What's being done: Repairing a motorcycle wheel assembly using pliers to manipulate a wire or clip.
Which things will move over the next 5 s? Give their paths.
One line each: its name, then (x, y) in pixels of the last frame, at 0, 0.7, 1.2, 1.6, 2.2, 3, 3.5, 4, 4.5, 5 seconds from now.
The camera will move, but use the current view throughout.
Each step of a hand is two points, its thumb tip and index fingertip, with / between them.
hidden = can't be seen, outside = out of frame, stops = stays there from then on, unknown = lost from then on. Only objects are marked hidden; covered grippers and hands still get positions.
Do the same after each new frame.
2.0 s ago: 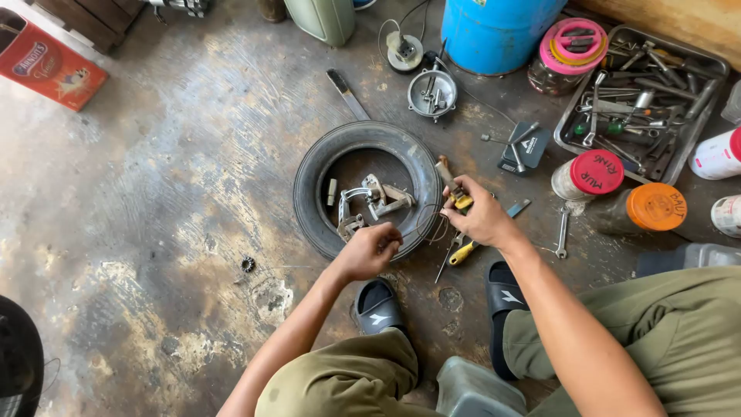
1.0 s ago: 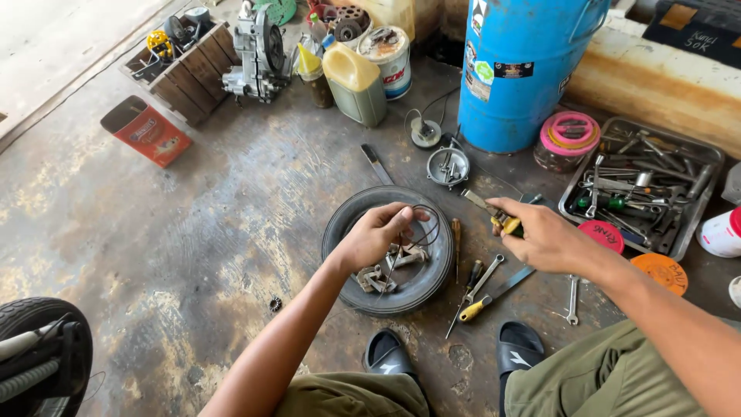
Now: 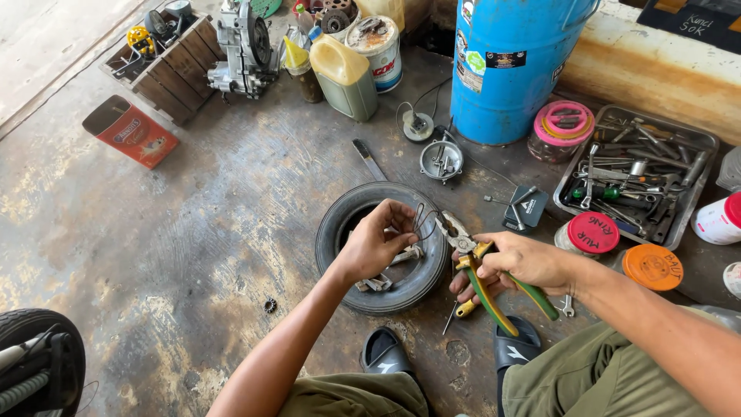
yellow and green pliers: (475, 258) (475, 246) (470, 237) (485, 237) (486, 260) (477, 241) (475, 228) (500, 241) (482, 232) (482, 212)
thin bent metal wire: (426, 222) (427, 226) (433, 205) (421, 232) (427, 225) (428, 226) (437, 225) (423, 232) (414, 219) (439, 217)
left hand: (414, 238)/(411, 215) (425, 252)/(418, 234) (432, 240)/(427, 239) (421, 240)/(418, 234) (408, 232)/(409, 229) (415, 238)/(410, 242) (426, 245)/(422, 244) (401, 223)/(404, 222) (388, 206)/(392, 204) (411, 208)/(412, 206)
right hand: (481, 269)/(475, 237) (484, 270)/(478, 269) (480, 251)/(477, 224) (493, 256)/(474, 248) (497, 269)/(482, 241) (486, 263)/(471, 251) (488, 246)/(486, 221) (509, 257)/(486, 250) (468, 240)/(466, 230) (448, 226)/(459, 208)

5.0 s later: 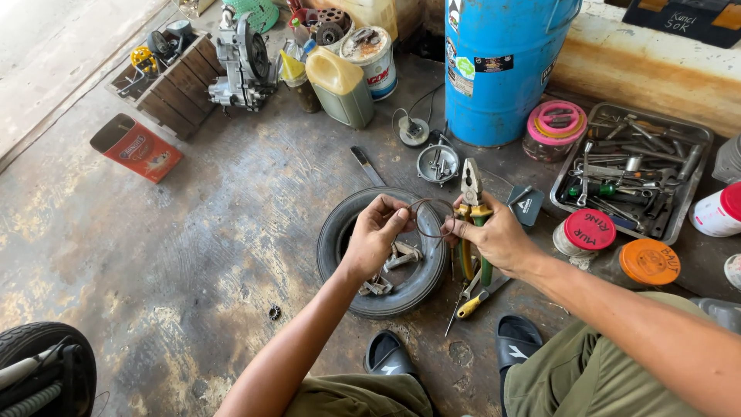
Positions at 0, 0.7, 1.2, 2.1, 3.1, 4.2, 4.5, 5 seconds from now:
yellow and green pliers: (474, 212) (505, 183) (517, 179) (475, 221) (480, 246) (472, 238) (466, 222) (470, 246)
thin bent metal wire: (432, 218) (447, 220) (438, 220) (440, 237) (416, 221) (422, 224) (423, 225) (410, 216)
left hand: (404, 209)/(406, 208) (399, 232)/(400, 239) (382, 231)/(380, 238) (426, 238)/(413, 231) (403, 225)/(405, 224) (417, 228)/(414, 226) (420, 231)/(418, 238) (396, 223)/(400, 230)
right hand: (440, 227)/(452, 208) (498, 200)/(500, 171) (529, 194)/(518, 167) (466, 231)/(466, 209) (499, 270)/(473, 226) (480, 266)/(460, 240) (480, 237)/(474, 208) (477, 275)/(456, 241)

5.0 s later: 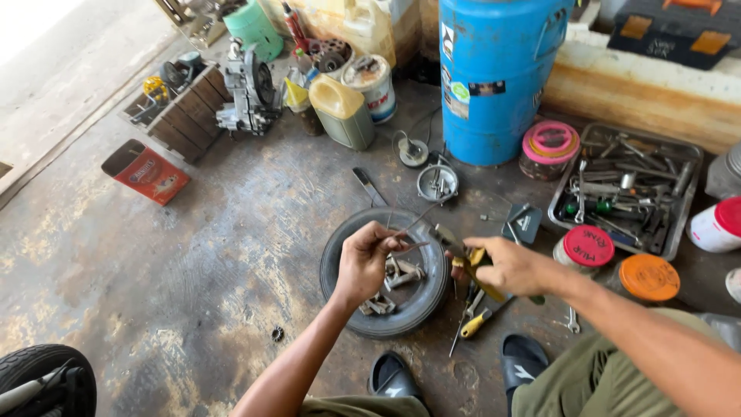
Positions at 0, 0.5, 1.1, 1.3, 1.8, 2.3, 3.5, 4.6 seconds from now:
yellow and green pliers: (469, 257) (463, 247) (459, 237) (460, 236) (468, 233) (474, 243) (472, 270) (464, 251)
thin bent metal wire: (411, 229) (417, 229) (428, 239) (431, 242) (427, 254) (426, 267) (419, 233) (423, 228)
left hand: (398, 236)/(402, 243) (401, 240)/(409, 243) (410, 236)/(423, 239) (409, 234)/(425, 238) (418, 245)/(428, 251) (420, 260)/(429, 268) (398, 253)/(413, 243) (417, 239)/(422, 232)
right hand: (476, 284)/(455, 254) (478, 267)/(445, 236) (465, 256)/(444, 224) (464, 252)/(447, 221) (477, 245)/(461, 220) (480, 244)/(465, 225) (497, 289)/(462, 295) (476, 275)/(444, 253)

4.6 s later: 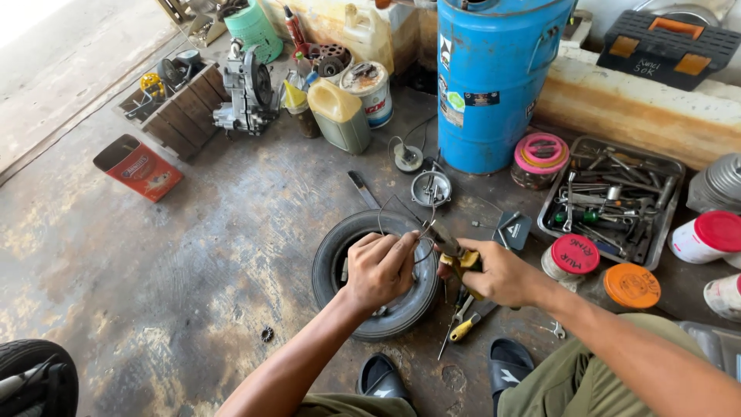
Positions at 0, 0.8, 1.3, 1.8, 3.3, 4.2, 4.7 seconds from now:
yellow and green pliers: (457, 256) (454, 246) (474, 250) (462, 231) (486, 238) (480, 245) (477, 248)
left hand: (413, 242)/(419, 235) (411, 235)/(416, 232) (413, 241)/(418, 234) (421, 241)/(419, 242) (416, 235)/(420, 230) (422, 251)/(426, 253) (420, 245)/(422, 242)
right hand: (469, 279)/(438, 257) (463, 263)/(446, 236) (484, 266)/(453, 264) (475, 248)/(466, 222) (495, 259)/(468, 242) (491, 264)/(470, 266) (494, 271)/(472, 267)

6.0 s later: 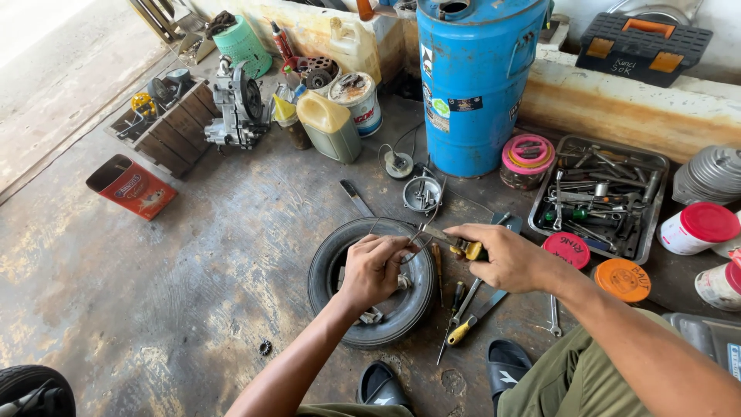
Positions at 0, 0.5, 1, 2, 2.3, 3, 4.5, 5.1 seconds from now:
thin bent metal wire: (417, 235) (414, 229) (416, 230) (414, 229) (404, 227) (419, 229) stops
right hand: (478, 257)/(443, 237) (479, 259)/(449, 245) (474, 258)/(451, 249) (474, 248)/(451, 219) (482, 258)/(451, 245) (479, 255)/(452, 247) (475, 263)/(448, 255) (467, 257)/(450, 230)

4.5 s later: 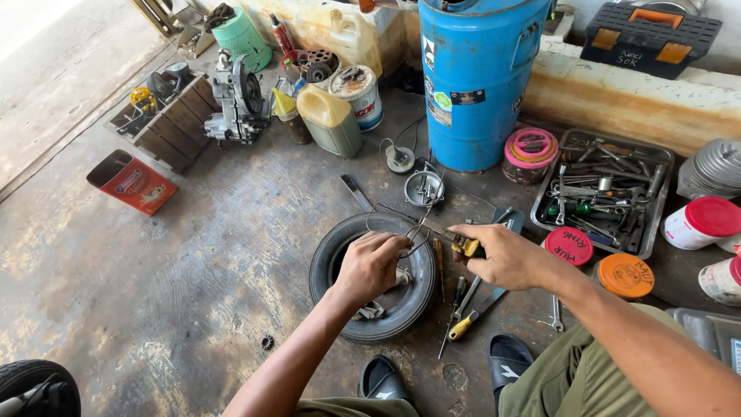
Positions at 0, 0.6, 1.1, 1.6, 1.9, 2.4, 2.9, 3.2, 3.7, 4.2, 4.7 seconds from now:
left hand: (406, 246)/(411, 244) (405, 245)/(409, 248) (400, 244)/(405, 243) (407, 244)/(410, 244) (404, 241)/(412, 244) (410, 240)/(410, 246) (413, 241)/(412, 242) (412, 238)/(409, 240) (406, 240)/(419, 228) (406, 237)/(410, 243) (411, 240)/(413, 238)
right hand: (478, 262)/(451, 254) (470, 255)/(453, 228) (484, 266)/(453, 242) (476, 262)/(441, 239) (476, 262)/(448, 236) (465, 245)/(449, 216) (466, 258)/(436, 231) (462, 254)/(441, 227) (474, 260)/(453, 240) (477, 261)/(444, 233) (478, 254)/(450, 222)

